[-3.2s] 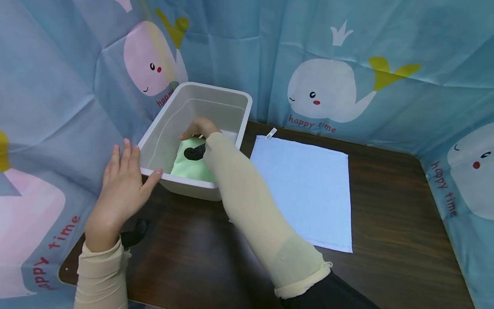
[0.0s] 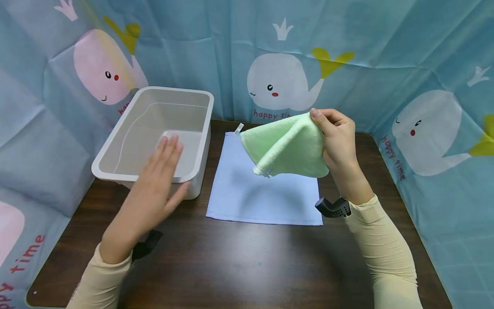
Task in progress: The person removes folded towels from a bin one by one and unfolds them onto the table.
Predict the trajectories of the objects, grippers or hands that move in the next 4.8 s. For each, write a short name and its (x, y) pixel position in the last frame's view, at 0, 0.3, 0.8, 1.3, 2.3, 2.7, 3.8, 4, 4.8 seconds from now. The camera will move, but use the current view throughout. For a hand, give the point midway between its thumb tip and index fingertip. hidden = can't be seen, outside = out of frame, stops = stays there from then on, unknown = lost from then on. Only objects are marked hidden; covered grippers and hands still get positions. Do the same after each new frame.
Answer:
light green towel: (289, 148) (299, 158) (302, 176) (298, 181) (296, 197) (296, 196) (296, 192) stops
left hand: (179, 164) (224, 184) (245, 192) (249, 191) (257, 211) (258, 216) (253, 228) (253, 228) (258, 230)
right hand: (307, 111) (318, 126) (325, 148) (324, 157) (315, 171) (316, 170) (266, 217) (268, 214) (278, 206)

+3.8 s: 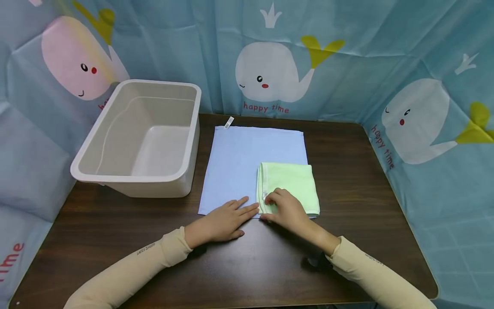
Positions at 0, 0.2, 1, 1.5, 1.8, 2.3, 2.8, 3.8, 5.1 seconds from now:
light green towel: (289, 185) (289, 185) (288, 182) (289, 189) (300, 188) (312, 189) stops
right hand: (259, 212) (261, 209) (271, 200) (307, 189) (338, 186) (371, 197) (369, 219) (316, 202) (346, 174)

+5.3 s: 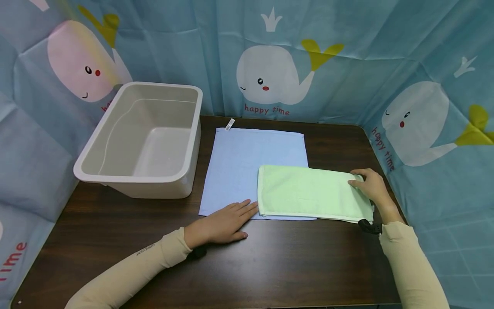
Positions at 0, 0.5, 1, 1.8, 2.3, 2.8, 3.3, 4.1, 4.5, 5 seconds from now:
light green towel: (313, 192) (313, 192) (313, 192) (315, 192) (315, 192) (309, 188) (306, 183) (304, 181) (310, 182) (312, 182)
right hand: (348, 177) (312, 178) (258, 213) (262, 208) (261, 201) (277, 158) (266, 137) (270, 135) (316, 140) (348, 157)

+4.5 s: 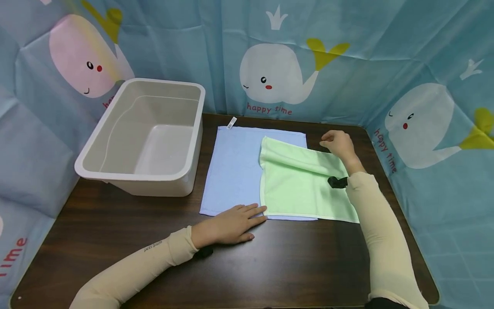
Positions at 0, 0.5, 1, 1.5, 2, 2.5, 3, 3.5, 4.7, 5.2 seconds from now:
light green towel: (312, 182) (314, 183) (313, 183) (313, 182) (314, 183) (315, 182) (315, 183) (315, 186) (313, 197) (313, 197)
left hand: (256, 229) (256, 229) (257, 216) (253, 212) (256, 216) (265, 210) (263, 214) (273, 216) (260, 232) (266, 225)
right hand: (318, 140) (350, 158) (352, 160) (350, 159) stops

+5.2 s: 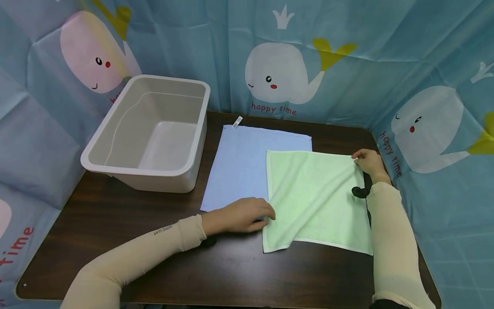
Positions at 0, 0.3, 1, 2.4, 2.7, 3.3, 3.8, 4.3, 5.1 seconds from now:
left hand: (266, 224) (263, 243) (261, 245) (256, 220) stops
right hand: (352, 159) (352, 159) (272, 148) (307, 145) (350, 152) (356, 160) (360, 177) (361, 205) (374, 232)

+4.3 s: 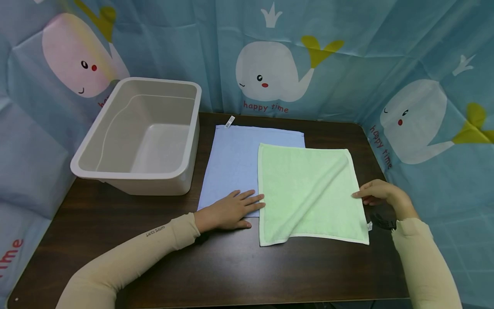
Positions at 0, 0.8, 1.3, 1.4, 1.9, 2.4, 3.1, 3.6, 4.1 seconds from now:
right hand: (354, 198) (368, 224) (371, 225) (369, 220) (354, 177) (355, 173) (372, 226) (377, 229) (358, 180)

